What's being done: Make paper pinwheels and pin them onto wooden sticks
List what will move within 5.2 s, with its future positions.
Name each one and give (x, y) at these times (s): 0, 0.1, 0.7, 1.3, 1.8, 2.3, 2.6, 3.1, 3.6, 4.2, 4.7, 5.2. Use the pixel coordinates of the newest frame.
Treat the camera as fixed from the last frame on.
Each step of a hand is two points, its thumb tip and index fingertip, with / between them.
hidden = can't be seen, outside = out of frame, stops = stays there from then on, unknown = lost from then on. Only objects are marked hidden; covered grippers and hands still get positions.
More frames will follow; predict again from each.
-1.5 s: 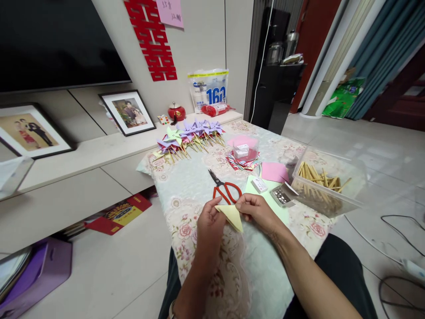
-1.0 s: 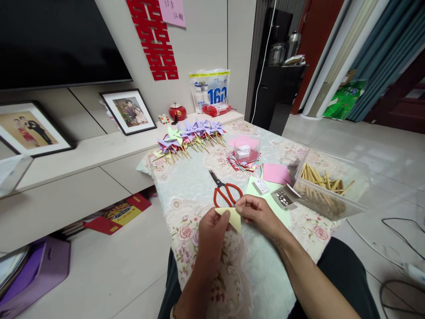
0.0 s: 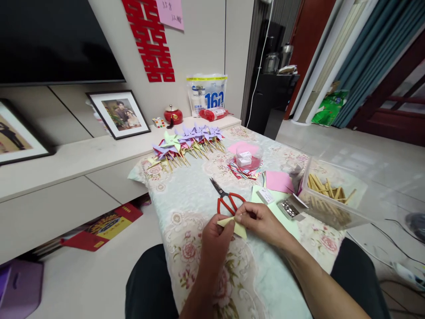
yellow paper square: (234, 226) (234, 224) (238, 218) (235, 192) (240, 195) (231, 195) (226, 192) (213, 192) (211, 195) (211, 194) (208, 196) (210, 197)
red-handled scissors: (225, 197) (225, 197) (225, 197) (225, 197) (225, 197) (225, 197) (225, 197) (223, 195) (231, 190) (252, 226) (253, 238) (252, 239)
left hand: (236, 219)/(232, 224) (235, 221)/(232, 225) (242, 216)/(238, 218) (240, 192)/(231, 180) (242, 196)/(237, 186) (235, 193)/(233, 194) (227, 190)/(225, 192) (213, 191)/(209, 191) (209, 192)/(206, 191) (209, 192)/(207, 192) (206, 193)/(204, 193) (206, 194)/(204, 194)
right hand: (234, 215)/(237, 221) (235, 218)/(237, 221) (241, 211)/(242, 214) (237, 184)/(240, 188) (241, 187)/(242, 192) (236, 192)/(239, 197) (235, 193)/(235, 195) (231, 212)/(228, 204) (236, 200)/(235, 189) (272, 238)/(244, 245) (260, 255)/(252, 253) (261, 256)/(251, 255)

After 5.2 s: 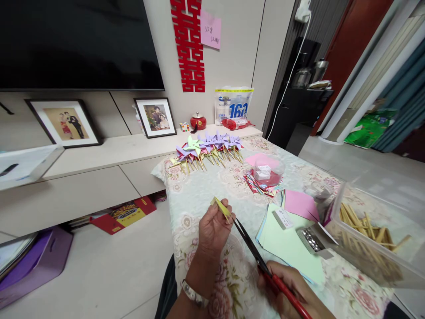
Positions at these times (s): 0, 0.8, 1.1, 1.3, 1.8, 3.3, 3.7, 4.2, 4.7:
yellow paper square: (223, 209) (234, 212) (235, 213) (236, 213) (234, 212) (229, 208) (234, 209) (236, 210) (238, 207)
red-handled scissors: (265, 269) (266, 264) (266, 262) (266, 262) (266, 262) (267, 267) (268, 264) (268, 261) (284, 245)
left hand: (220, 204)/(218, 205) (232, 209)/(231, 210) (234, 209)/(232, 211) (233, 209)/(231, 211) (232, 209)/(230, 210) (225, 205)/(222, 202) (233, 207)/(231, 205) (235, 208)/(233, 207) (238, 205)/(236, 209)
right hand: (275, 293)/(262, 287) (271, 284)/(262, 287) (267, 283)/(263, 288) (266, 277)/(262, 286) (264, 273)/(262, 288) (270, 289)/(266, 293) (270, 284)/(266, 290) (267, 289)/(270, 290) (266, 263)/(268, 259)

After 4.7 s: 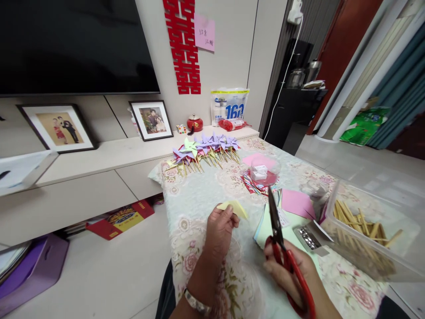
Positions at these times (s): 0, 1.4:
yellow paper square: (234, 207) (254, 235)
red-handled scissors: (280, 245) (271, 205)
left hand: (234, 206)/(232, 210) (249, 220)/(249, 211)
right hand: (261, 263)/(265, 259) (258, 218)/(257, 216)

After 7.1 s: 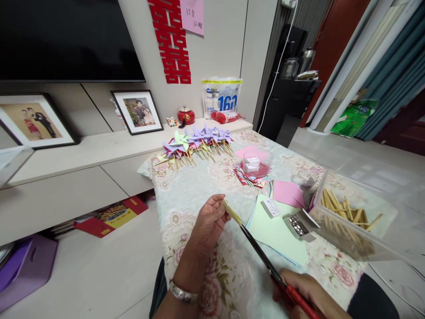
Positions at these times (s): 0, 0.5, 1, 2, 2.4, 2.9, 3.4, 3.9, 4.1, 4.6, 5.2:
yellow paper square: (232, 213) (235, 215) (237, 215) (210, 201) (218, 196) (240, 194) (239, 196) (236, 197) stops
left hand: (228, 206)/(223, 198) (231, 207)/(227, 199) (233, 208)/(228, 200) (208, 199)/(202, 192) (213, 196)/(208, 191) (238, 192)/(231, 188) (243, 203)/(234, 183) (241, 201)/(236, 189) (238, 199)/(233, 188) stops

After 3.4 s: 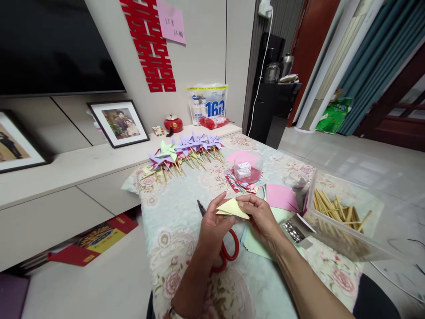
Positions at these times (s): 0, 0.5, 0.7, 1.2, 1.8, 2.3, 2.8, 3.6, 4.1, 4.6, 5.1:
left hand: (236, 216)/(225, 194) (233, 213)/(228, 200) (231, 212)/(224, 199) (229, 211)/(222, 199) (230, 212)/(223, 201) (229, 209)/(224, 203) (231, 214)/(224, 200) (231, 217)/(226, 203) (233, 216)/(230, 206) (226, 208)/(224, 207) (223, 206)/(225, 202)
right hand: (237, 204)/(238, 201) (233, 206)/(231, 205) (233, 204)/(229, 205) (231, 209)/(228, 208) (237, 202)/(237, 216) (238, 202)/(238, 209) (239, 202)/(239, 207) (238, 214)/(235, 192) (236, 211)/(234, 195) (235, 208)/(234, 195) (238, 204)/(241, 191)

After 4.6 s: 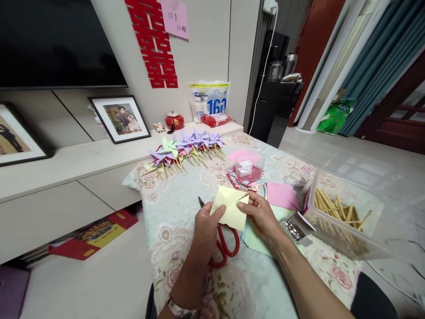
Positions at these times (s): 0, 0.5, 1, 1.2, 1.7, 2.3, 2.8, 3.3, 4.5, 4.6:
yellow paper square: (230, 207) (236, 205) (232, 205) (230, 206) (228, 208) (239, 201) (226, 196) (215, 201) (221, 203) (221, 203)
left hand: (228, 205)/(225, 204) (225, 203)/(226, 199) (236, 207)/(234, 196) (236, 208)/(232, 196) (232, 206)/(229, 199) (239, 212)/(237, 211) (224, 202)/(230, 195) (220, 202)/(217, 195) (227, 210)/(220, 198) (228, 211)/(221, 199)
right hand: (237, 205)/(236, 192) (240, 201)/(242, 188) (237, 201)/(240, 189) (235, 203)/(238, 190) (234, 206)/(236, 190) (249, 200)/(250, 182) (238, 212)/(233, 187) (238, 214)/(228, 193) (235, 213)/(229, 211) (233, 213)/(229, 211)

